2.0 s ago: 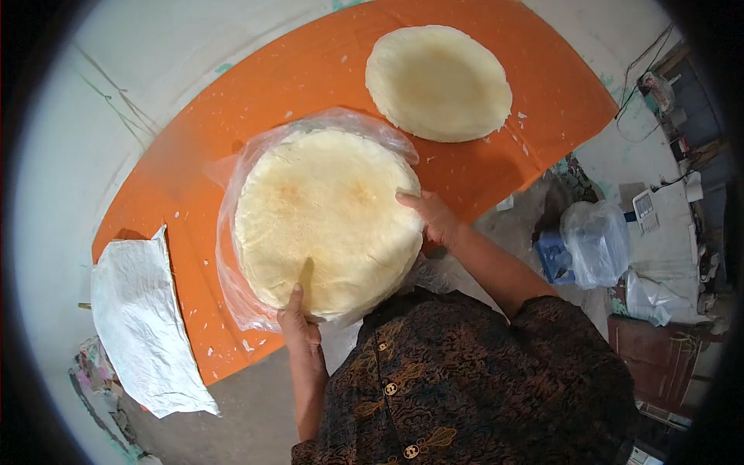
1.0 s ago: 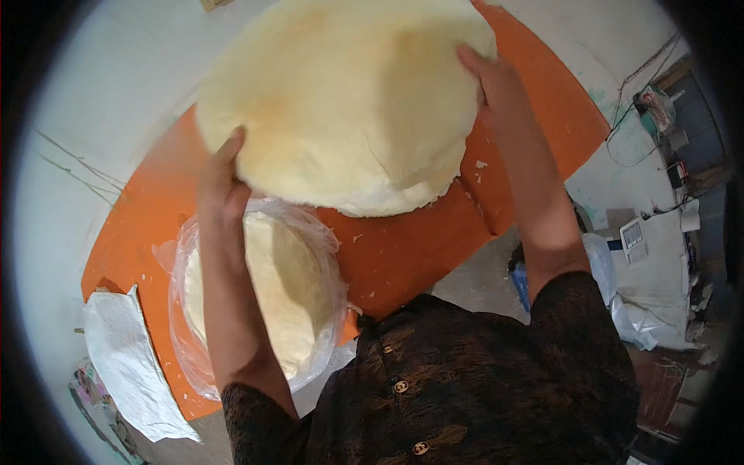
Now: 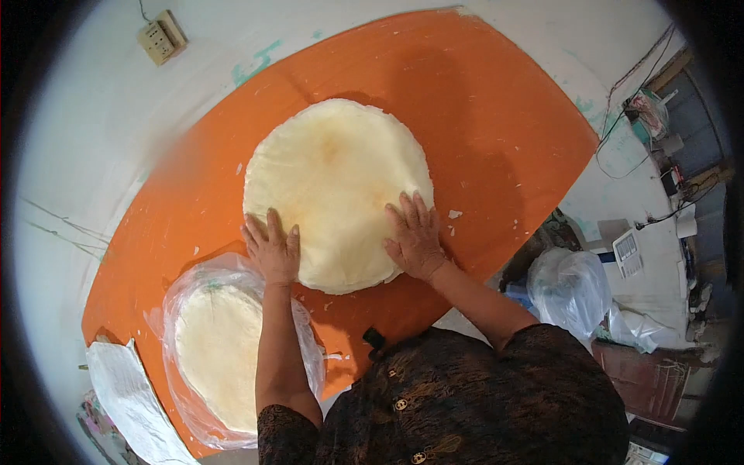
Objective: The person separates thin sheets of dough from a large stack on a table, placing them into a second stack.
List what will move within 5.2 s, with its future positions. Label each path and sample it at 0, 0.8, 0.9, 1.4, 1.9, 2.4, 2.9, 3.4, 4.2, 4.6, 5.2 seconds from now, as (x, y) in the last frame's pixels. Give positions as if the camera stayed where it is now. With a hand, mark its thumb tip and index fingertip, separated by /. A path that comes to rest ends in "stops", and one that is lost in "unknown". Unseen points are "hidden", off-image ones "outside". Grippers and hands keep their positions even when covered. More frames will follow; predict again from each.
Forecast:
large stack of dough sheets: (224, 352) (224, 352) (224, 352) (224, 352) (224, 352) (224, 352) (245, 358) (255, 336) (237, 350) (240, 353) (244, 358)
clear plastic bag: (174, 343) (174, 343) (174, 343) (226, 409) (227, 402) (229, 400) (231, 379) (217, 377) (206, 386) (211, 399) (314, 370)
left hand: (296, 228)/(269, 210) (251, 440)/(248, 435) (252, 441)/(247, 435) (251, 421)/(249, 420) (242, 420)/(244, 423) (237, 419)/(231, 418) (238, 400)/(237, 386) (229, 405)/(227, 393) (212, 416)/(206, 405) (223, 416)/(221, 406) (283, 428)/(277, 424)
right hand: (385, 241)/(390, 207) (268, 380)/(252, 368) (263, 386)/(247, 374) (232, 412)/(222, 402) (219, 410)/(216, 401) (227, 422)/(227, 406) (153, 341)/(155, 331) (226, 264)/(240, 258) (187, 281)/(202, 282) (223, 263)/(231, 282) (286, 330)/(290, 322)

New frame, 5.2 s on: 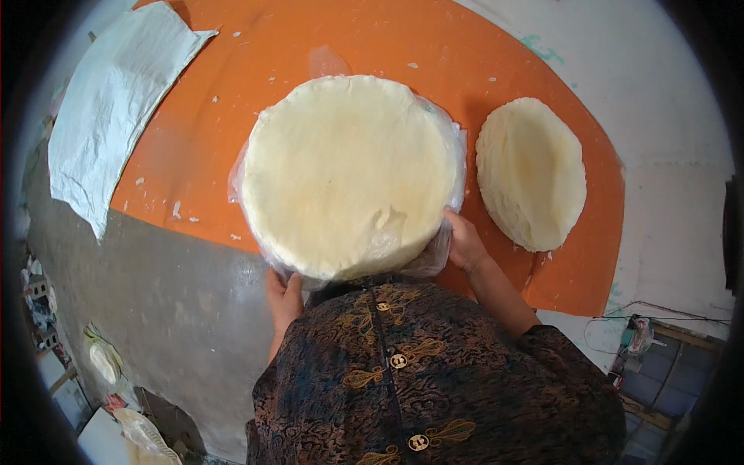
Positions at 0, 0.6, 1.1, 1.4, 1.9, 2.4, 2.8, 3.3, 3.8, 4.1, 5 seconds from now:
large stack of dough sheets: (350, 177) (347, 178) (339, 181) (344, 180) (330, 167) (328, 162) (343, 159) (342, 159) (339, 165) stops
clear plastic bag: (424, 253) (406, 276) (389, 278) (434, 239) (348, 276) (324, 273) (244, 211) (234, 183) (230, 156) (235, 137) (235, 137)
bunch of thin dough sheets: hidden hidden hidden hidden hidden hidden hidden hidden hidden (346, 165) (349, 146)
left hand: (289, 273)/(282, 262) (317, 265)/(320, 257) (288, 259)/(304, 246) (285, 250)/(302, 236) (289, 249)/(300, 238) (304, 241)/(312, 239) (299, 267)/(310, 266) (278, 236)/(266, 217) (248, 180)/(264, 181) (231, 168)/(240, 163) (270, 199)/(284, 201)
right hand: (443, 205)/(429, 201) (437, 191)/(413, 190) (424, 209)/(402, 207) (437, 206)/(429, 201) (397, 238)/(371, 225) (404, 214)/(381, 209) (421, 210)/(413, 210) (400, 212)/(413, 167) (427, 172)/(420, 179) (407, 250)/(414, 254) (333, 209)/(330, 204)

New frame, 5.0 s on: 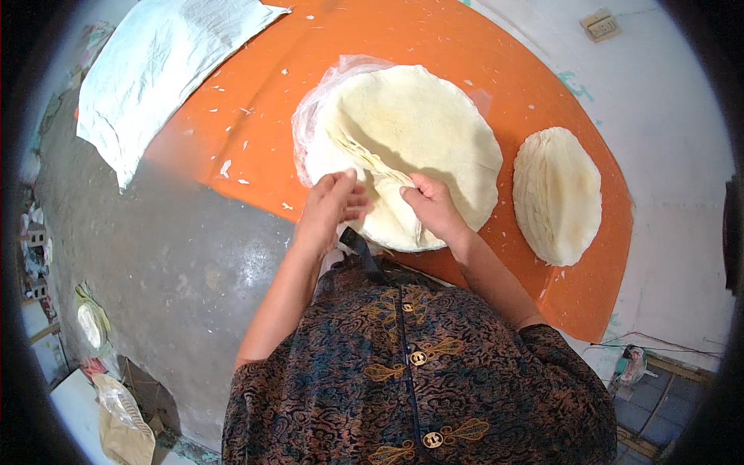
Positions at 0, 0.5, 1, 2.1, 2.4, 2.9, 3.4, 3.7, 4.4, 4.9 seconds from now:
left hand: (344, 171)/(348, 178) (335, 174)/(336, 164) (336, 155)/(338, 158) (341, 168)/(340, 168) (346, 163)/(341, 162) (346, 163)/(344, 163) (346, 162)/(346, 160) (346, 161)/(345, 160) (339, 175)/(340, 168) (353, 195)/(349, 175)
right hand: (396, 193)/(391, 189) (383, 192)/(378, 189) (401, 162)/(396, 165) (367, 183)/(363, 171) (352, 197)/(361, 171) (362, 221)/(365, 177) (367, 215)/(368, 181) (363, 217)/(367, 183) (372, 201)/(370, 191) (376, 196)/(375, 201)

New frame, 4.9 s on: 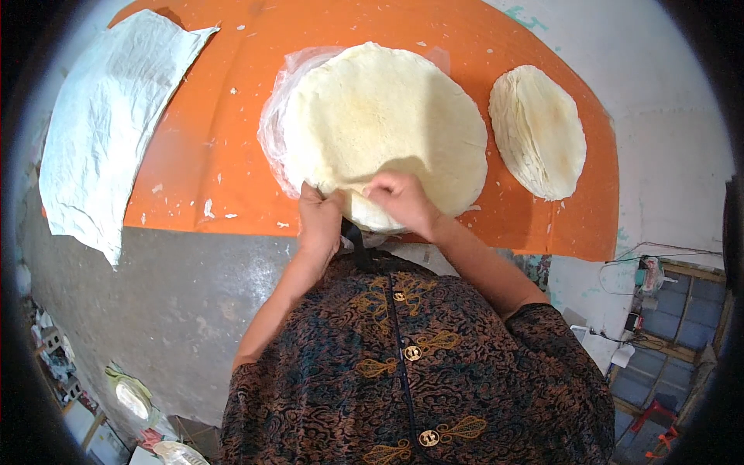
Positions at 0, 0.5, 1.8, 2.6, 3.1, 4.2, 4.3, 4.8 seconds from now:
bunch of thin dough sheets: (388, 131) (392, 129) (392, 131) (388, 132) (400, 132) (391, 128) (398, 128) (538, 130)
left hand: (345, 191)/(333, 173) (328, 174)/(329, 171) (332, 178)/(334, 172) (338, 175)/(336, 172) (339, 182)/(337, 174) (317, 152)/(314, 160) (328, 147)/(323, 153) (325, 151)/(319, 160)
right hand: (367, 186)/(367, 191) (374, 181)/(373, 185) (362, 202)/(363, 174) (359, 188)/(364, 188) (365, 177)/(357, 172) (310, 136)/(324, 130) (315, 132)/(335, 125) (605, 97)/(583, 83)

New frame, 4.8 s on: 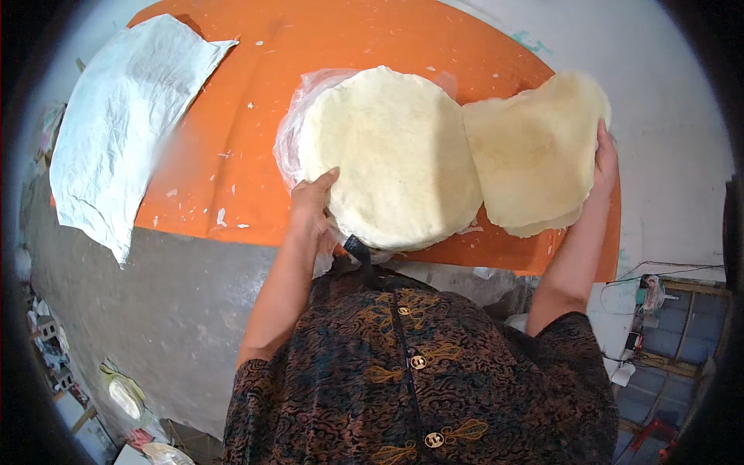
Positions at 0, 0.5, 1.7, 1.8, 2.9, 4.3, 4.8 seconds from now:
bunch of thin dough sheets: (537, 153) (529, 98) (398, 151) (399, 151) (407, 150) (550, 120) (405, 153)
left hand: (335, 170)/(329, 179) (320, 176)/(326, 179) (337, 172)/(331, 175) (338, 171)/(332, 174) (324, 179)/(325, 177) (331, 173)/(332, 176) (312, 185)/(323, 173)
right hand: (601, 120)/(581, 107) (575, 66)/(560, 61) (352, 176)/(352, 169) (354, 173)/(355, 167) (353, 168)/(355, 163) (602, 107)/(579, 89) (355, 174)/(355, 166)

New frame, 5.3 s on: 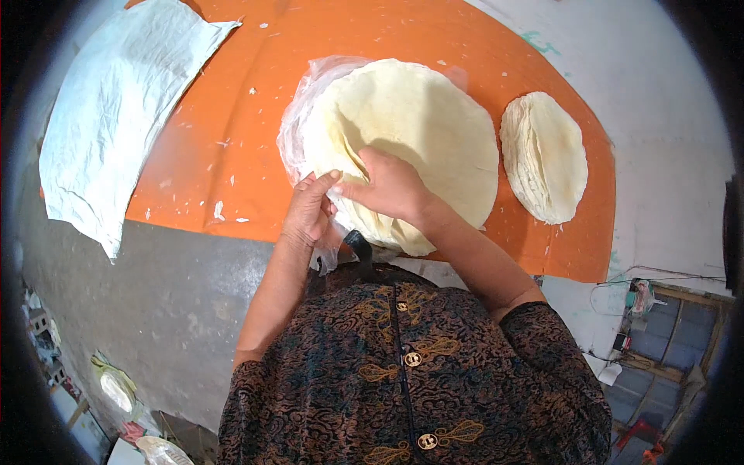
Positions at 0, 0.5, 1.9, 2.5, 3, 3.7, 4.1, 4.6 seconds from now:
left hand: (334, 172)/(337, 169) (341, 165)/(340, 165) (327, 182)/(334, 174) (337, 174)/(340, 171) (341, 176)/(341, 170) (351, 185)/(347, 170) (362, 194)/(354, 169) (354, 162)/(351, 167)
right hand: (351, 178)/(362, 170) (366, 162)/(367, 155) (382, 154)/(383, 148) (355, 192)/(367, 171) (361, 201)/(366, 164) (364, 194)/(364, 169) (375, 184)/(369, 157) (354, 173)/(366, 144)

